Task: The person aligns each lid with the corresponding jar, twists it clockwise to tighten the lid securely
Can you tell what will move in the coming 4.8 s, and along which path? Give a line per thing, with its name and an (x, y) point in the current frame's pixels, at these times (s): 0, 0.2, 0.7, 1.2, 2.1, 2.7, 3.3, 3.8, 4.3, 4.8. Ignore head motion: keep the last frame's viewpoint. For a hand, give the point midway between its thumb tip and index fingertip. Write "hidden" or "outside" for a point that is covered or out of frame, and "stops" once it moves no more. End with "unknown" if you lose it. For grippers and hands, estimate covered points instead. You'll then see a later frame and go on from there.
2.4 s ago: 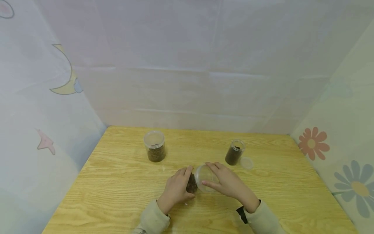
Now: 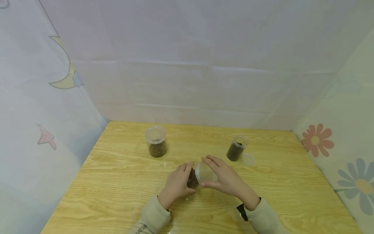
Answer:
wide clear jar with dark contents: (195, 177) (194, 178) (194, 178) (194, 178) (195, 177) (195, 177) (194, 177) (196, 177) (196, 173) (195, 167)
large translucent lid: (207, 174) (207, 174) (206, 174) (206, 173) (207, 173) (207, 173) (207, 172) (207, 171) (201, 167) (198, 160)
left hand: (198, 179) (198, 179) (198, 178) (198, 178) (199, 178) (200, 178) (200, 178) (200, 177) (200, 174) (198, 167)
right hand: (205, 172) (205, 179) (204, 179) (204, 174) (204, 169) (204, 168) (205, 169) (209, 167) (221, 167) (227, 170)

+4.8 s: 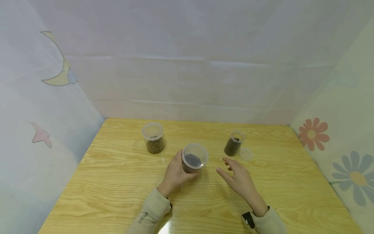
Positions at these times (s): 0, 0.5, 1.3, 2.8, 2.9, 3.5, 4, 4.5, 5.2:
wide clear jar with dark contents: (192, 163) (192, 156) (192, 140) (189, 137) stops
large translucent lid: (195, 156) (195, 149) (194, 133) (189, 129) stops
left hand: (195, 163) (196, 155) (195, 140) (192, 138) (192, 138) (186, 141) (187, 152) (197, 156) (212, 157)
right hand: (224, 165) (225, 168) (228, 170) (228, 172) (228, 172) (231, 172) (236, 173) (246, 174) (248, 176)

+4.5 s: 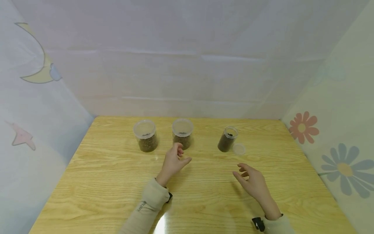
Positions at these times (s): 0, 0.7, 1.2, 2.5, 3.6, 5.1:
left hand: (191, 154) (206, 154) (213, 146) (227, 138) (233, 137) (232, 138)
right hand: (239, 170) (242, 171) (242, 172) (245, 173) (246, 173) (242, 147)

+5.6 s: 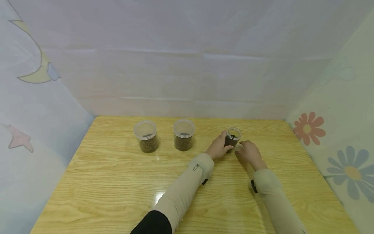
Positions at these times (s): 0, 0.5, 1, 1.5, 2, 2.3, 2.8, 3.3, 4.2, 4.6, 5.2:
narrow clear jar with dark contents: (231, 140) (231, 140) (232, 140) (232, 141) (231, 142) (232, 143) (230, 147) (227, 151) (225, 160) (220, 161) (210, 160)
small translucent lid: (240, 149) (240, 149) (239, 149) (240, 150) (241, 152) (241, 154) (242, 157) (240, 161) (236, 169) (233, 170) (225, 167)
left hand: (236, 139) (236, 139) (237, 138) (237, 139) (236, 141) (237, 142) (235, 146) (233, 150) (231, 160) (226, 161) (217, 160)
right hand: (243, 148) (242, 149) (242, 151) (243, 150) (244, 152) (244, 153) (245, 157) (244, 160) (239, 168) (236, 168) (228, 167)

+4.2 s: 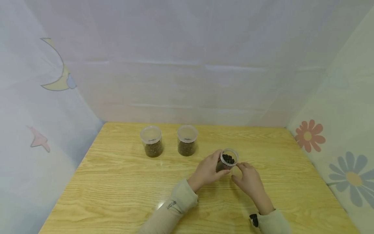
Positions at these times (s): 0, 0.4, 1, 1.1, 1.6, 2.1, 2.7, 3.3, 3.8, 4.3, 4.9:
narrow clear jar with dark contents: (226, 162) (221, 163) (211, 162) (210, 161) (200, 160) (191, 159) (185, 159) (185, 162) stops
small translucent lid: (237, 172) (234, 172) (226, 170) (224, 169) (216, 166) (209, 163) (204, 162) (204, 162) (204, 159) (200, 158) (194, 158)
left hand: (232, 162) (227, 163) (218, 162) (216, 162) (206, 160) (196, 158) (190, 159) (190, 163) stops
right hand: (239, 171) (237, 171) (229, 170) (228, 169) (220, 166) (213, 163) (207, 161) (208, 161) (209, 158) (203, 158) (196, 158)

